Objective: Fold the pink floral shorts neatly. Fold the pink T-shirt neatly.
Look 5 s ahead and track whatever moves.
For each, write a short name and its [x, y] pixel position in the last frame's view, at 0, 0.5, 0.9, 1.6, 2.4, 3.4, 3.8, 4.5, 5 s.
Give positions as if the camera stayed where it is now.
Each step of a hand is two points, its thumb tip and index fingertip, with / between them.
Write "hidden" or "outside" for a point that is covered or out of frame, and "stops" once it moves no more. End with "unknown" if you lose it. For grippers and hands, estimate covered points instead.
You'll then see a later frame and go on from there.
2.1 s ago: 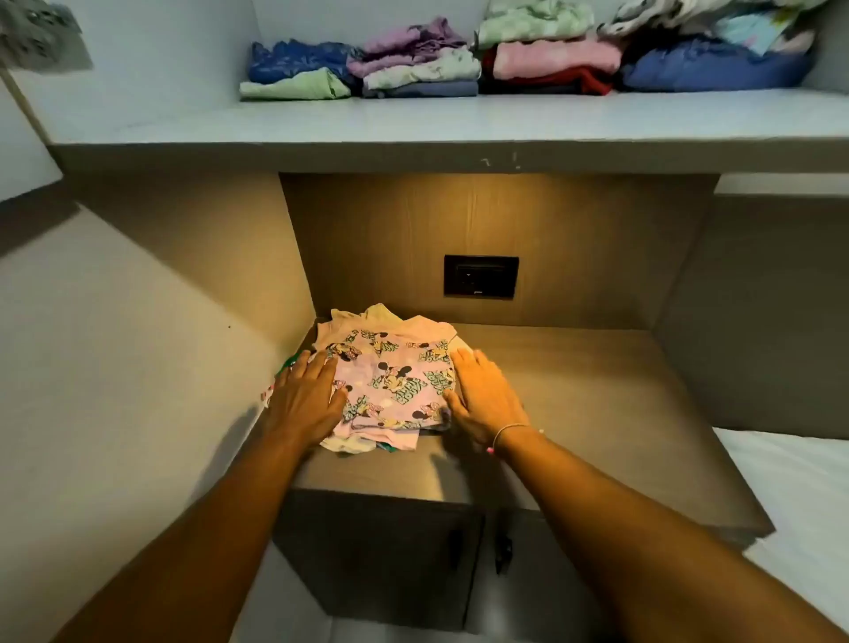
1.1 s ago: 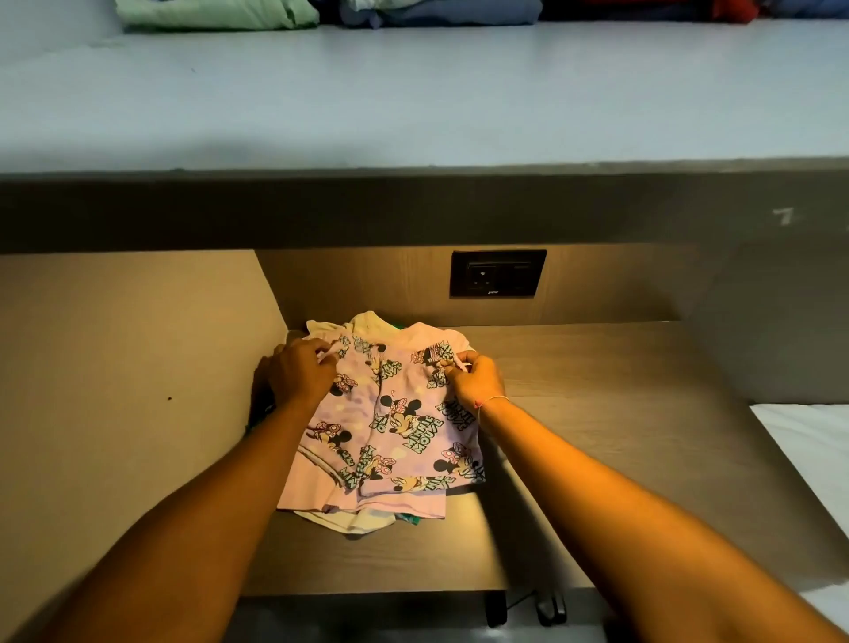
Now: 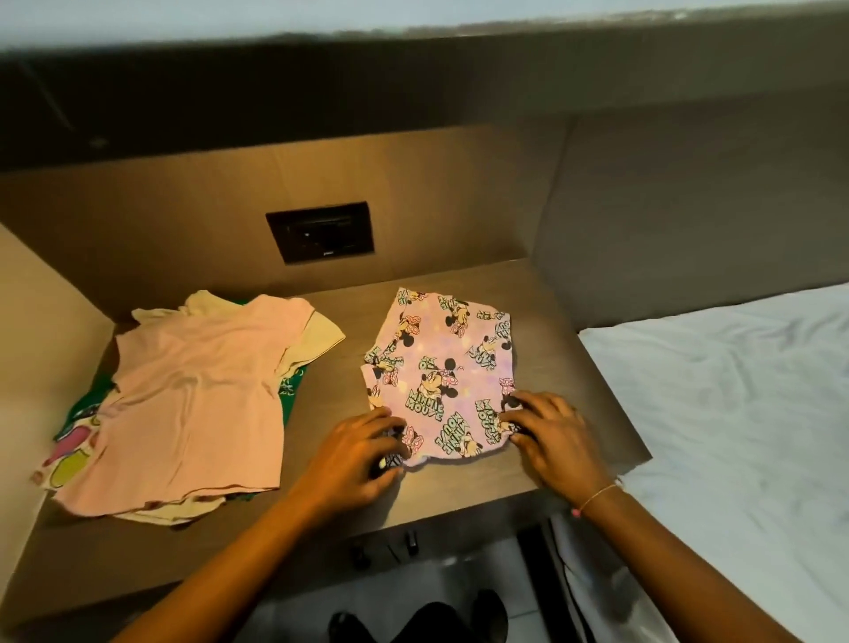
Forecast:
pink Minnie Mouse print shorts: [439, 378] [449, 412] [452, 404] [421, 411] [422, 426] [558, 390] [553, 393] [544, 393] [544, 393]
pink T-shirt: [196, 404] [196, 404] [196, 404] [196, 404] [196, 404] [196, 404] [196, 404] [196, 404] [162, 384]
left hand: [406, 472]/[410, 451] [399, 357]/[404, 356] [451, 422]/[430, 388] [407, 507]/[414, 444] [404, 384]/[392, 386] [524, 368]/[517, 349] [540, 423]/[524, 374] [287, 474]/[264, 455] [157, 442]/[151, 446]
right hand: [513, 437]/[504, 414] [519, 402]/[517, 396] [501, 409]/[497, 384] [465, 512]/[449, 443] [448, 401]/[458, 391] [563, 406]/[588, 402] [556, 407]/[563, 365] [354, 406]/[346, 366] [256, 374]/[238, 347]

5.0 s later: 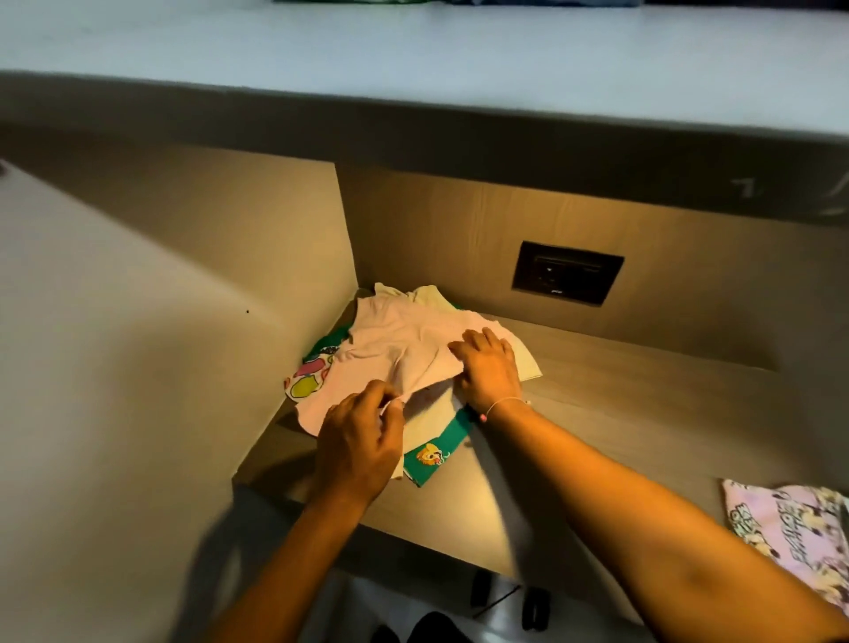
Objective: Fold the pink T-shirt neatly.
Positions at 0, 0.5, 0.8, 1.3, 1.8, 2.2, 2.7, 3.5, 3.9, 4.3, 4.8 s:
pink T-shirt: [398, 353] [475, 361] [618, 317] [595, 486] [575, 474] [582, 475] [588, 513] [574, 502] [579, 494] [570, 497] [607, 484]
left hand: [402, 403]/[395, 403] [390, 282]/[395, 284] [495, 263]/[508, 258] [515, 509]/[508, 497] [532, 454]/[517, 405] [479, 550]/[476, 506] [457, 538]/[460, 533] [507, 439]/[521, 412] [508, 433]/[513, 424] [510, 507]/[512, 461] [571, 441]/[585, 412]
right hand: [457, 375]/[450, 345] [626, 313]/[594, 290] [828, 340]/[790, 304] [680, 602]/[679, 533] [619, 485]/[636, 442] [656, 616]/[652, 563] outside/[691, 639] [654, 494]/[639, 448] [673, 493]/[669, 483] [682, 557]/[656, 509] [650, 620]/[636, 566]

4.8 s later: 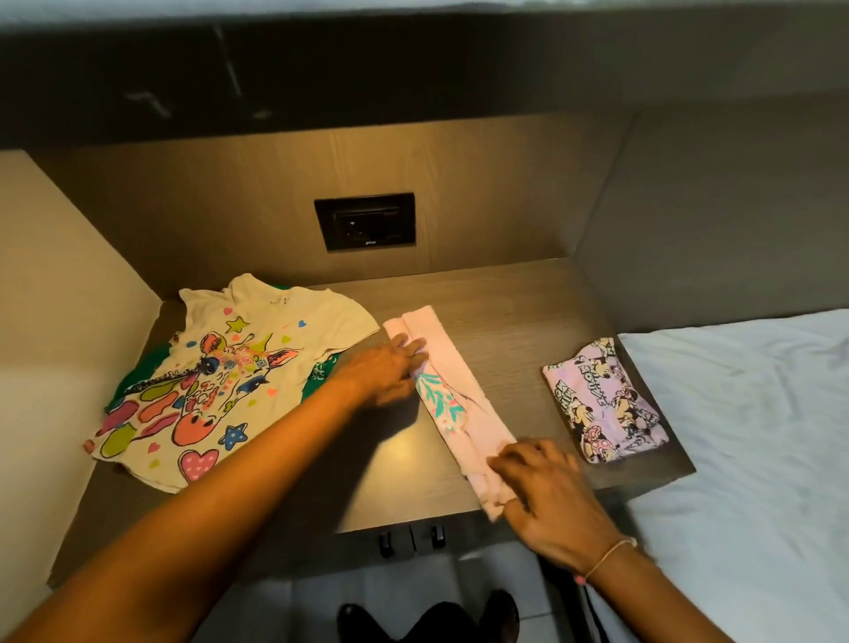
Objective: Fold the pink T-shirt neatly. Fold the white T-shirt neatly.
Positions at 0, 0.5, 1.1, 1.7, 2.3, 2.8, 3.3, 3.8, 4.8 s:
pink T-shirt: [451, 404] [450, 394] [451, 456] [434, 413] [532, 390] [643, 393] [618, 399] [586, 391] [586, 391]
white giraffe print T-shirt: [223, 378] [223, 378] [223, 378] [223, 378] [223, 378] [223, 378] [223, 378] [223, 378] [207, 344]
left hand: [419, 378]/[427, 347] [426, 441]/[437, 394] [431, 489]/[439, 486] [412, 383]/[393, 378] [495, 382]/[485, 356] [606, 423]/[572, 349] [568, 412]/[541, 349] [254, 476]/[239, 454] [102, 403]/[93, 390]
right hand: [503, 501]/[488, 462] [472, 513]/[465, 453] [484, 498]/[493, 468] [448, 393]/[468, 391] [535, 386]/[555, 358] [619, 376]/[633, 340] [591, 381]/[602, 335] [306, 401]/[289, 375] [325, 300]/[302, 286]

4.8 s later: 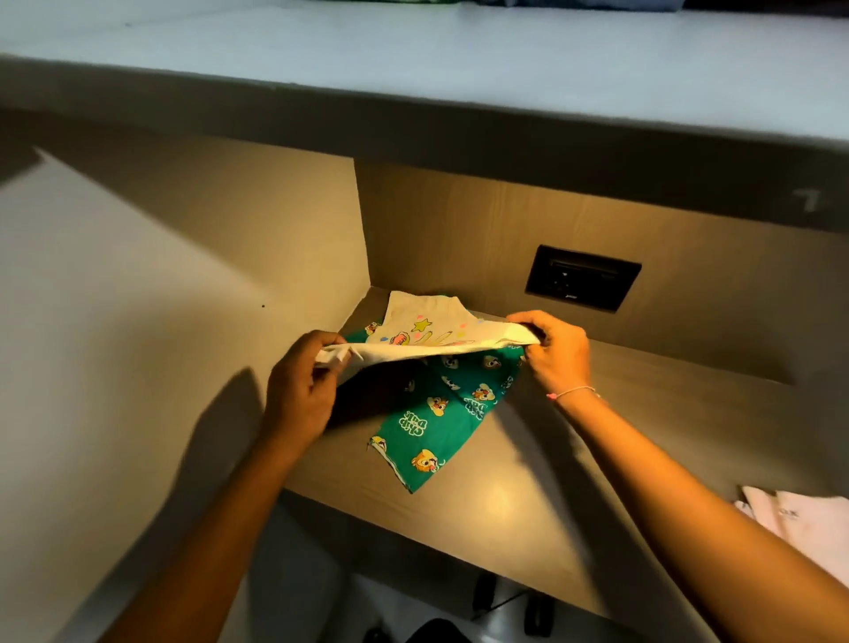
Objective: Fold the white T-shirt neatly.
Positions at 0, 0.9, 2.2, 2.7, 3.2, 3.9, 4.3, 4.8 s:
white giraffe print T-shirt: [422, 339] [581, 483] [555, 468] [616, 338] [566, 482] [560, 481] [564, 484] [568, 460]
left hand: [347, 358]/[343, 345] [519, 377]/[493, 347] [475, 415]/[471, 417] [497, 320]/[502, 306] [513, 462]/[508, 425] [501, 423]/[499, 411] [482, 461]/[491, 441] [528, 443]/[523, 405]
right hand: [524, 338]/[510, 319] [680, 402]/[690, 373] [649, 483]/[645, 481] [779, 389]/[764, 387] [631, 509]/[633, 479] [653, 478]/[646, 451] [671, 534]/[664, 506] [673, 561]/[658, 515]

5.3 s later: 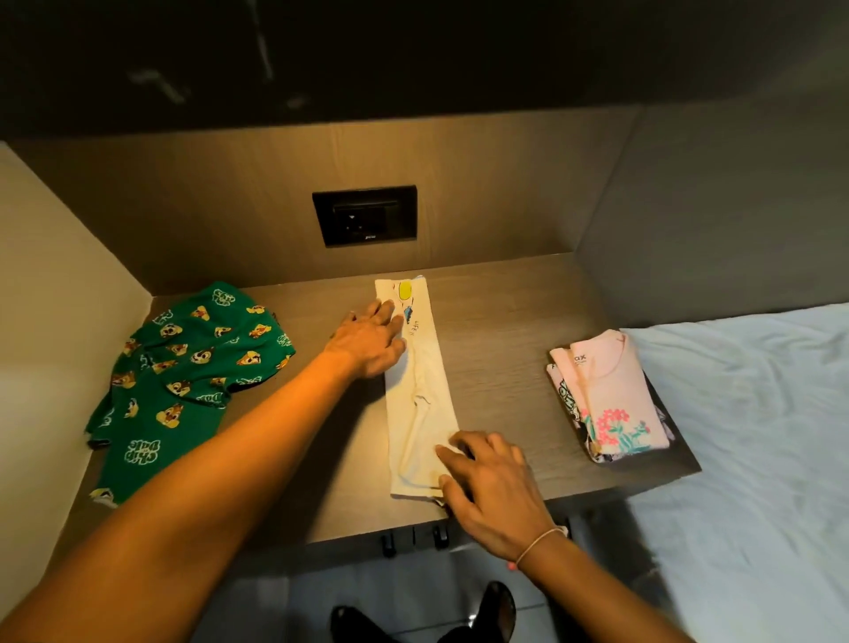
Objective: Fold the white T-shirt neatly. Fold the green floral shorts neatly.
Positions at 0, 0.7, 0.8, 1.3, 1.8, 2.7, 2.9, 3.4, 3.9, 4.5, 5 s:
white giraffe print T-shirt: [418, 387] [424, 436] [425, 451] [413, 405] [410, 406] [649, 385] [671, 389] [649, 397] [601, 390] stops
green cartoon print shorts: [183, 374] [183, 374] [183, 374] [183, 374] [183, 374] [183, 374] [183, 374] [183, 374] [183, 374] [239, 397] [329, 301]
left hand: [406, 340]/[402, 312] [412, 531]/[419, 512] [414, 516]/[418, 494] [390, 354]/[388, 355] [404, 370]/[392, 357] [619, 405]/[586, 337] [634, 427]/[603, 344] [617, 430]/[577, 351] [224, 487]/[193, 449] [93, 512]/[95, 509] [97, 259]/[103, 256]
right hand: [443, 476]/[436, 448] [478, 520]/[459, 505] [477, 513]/[460, 499] [424, 346]/[432, 333] [427, 397]/[440, 390] [639, 388]/[656, 366] [645, 367]/[656, 332] [625, 381]/[633, 341] [363, 394]/[356, 358] [305, 366]/[305, 369] [380, 216]/[376, 218]

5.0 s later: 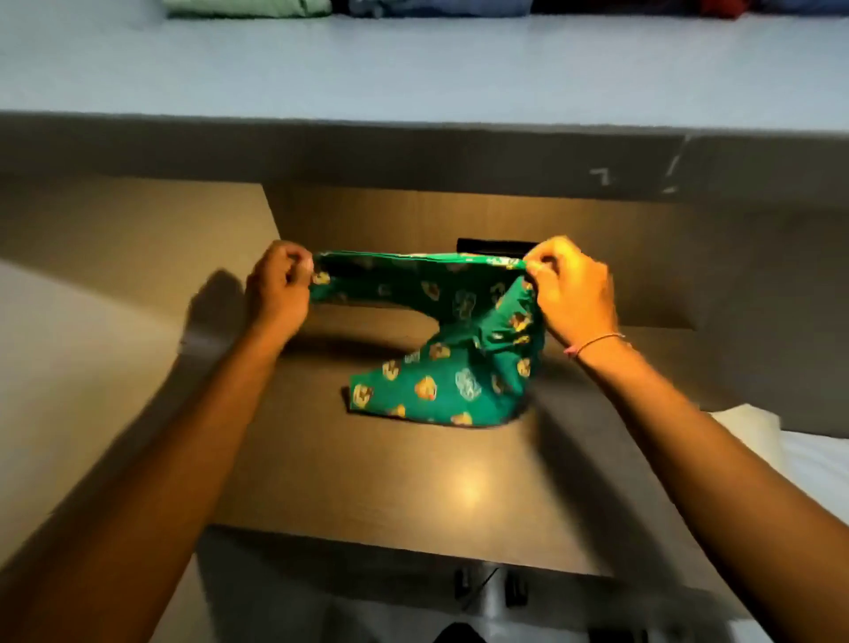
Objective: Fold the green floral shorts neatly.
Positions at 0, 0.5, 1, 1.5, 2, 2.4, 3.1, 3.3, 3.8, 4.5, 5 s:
green cartoon print shorts: [451, 331] [519, 437] [512, 429] [488, 433] [498, 430] [498, 431] [518, 430] [497, 424] [488, 416] [486, 439] [480, 441]
left hand: [305, 265]/[307, 263] [371, 465]/[372, 467] [494, 366]/[492, 341] [433, 416]/[431, 392] [375, 479]/[375, 479] [417, 362]/[422, 366] [529, 451]/[508, 407] [487, 430]/[477, 376] [464, 518]/[482, 479] [479, 505]/[476, 483] [461, 386]/[455, 394]
right hand: [535, 265]/[529, 266] [580, 501]/[579, 505] [556, 461]/[582, 427] [568, 480]/[564, 445] [579, 521]/[581, 519] [606, 479]/[605, 480] [591, 474]/[596, 445] [547, 491]/[550, 465] [524, 519]/[510, 477] [527, 509]/[530, 490] [490, 389]/[497, 376]

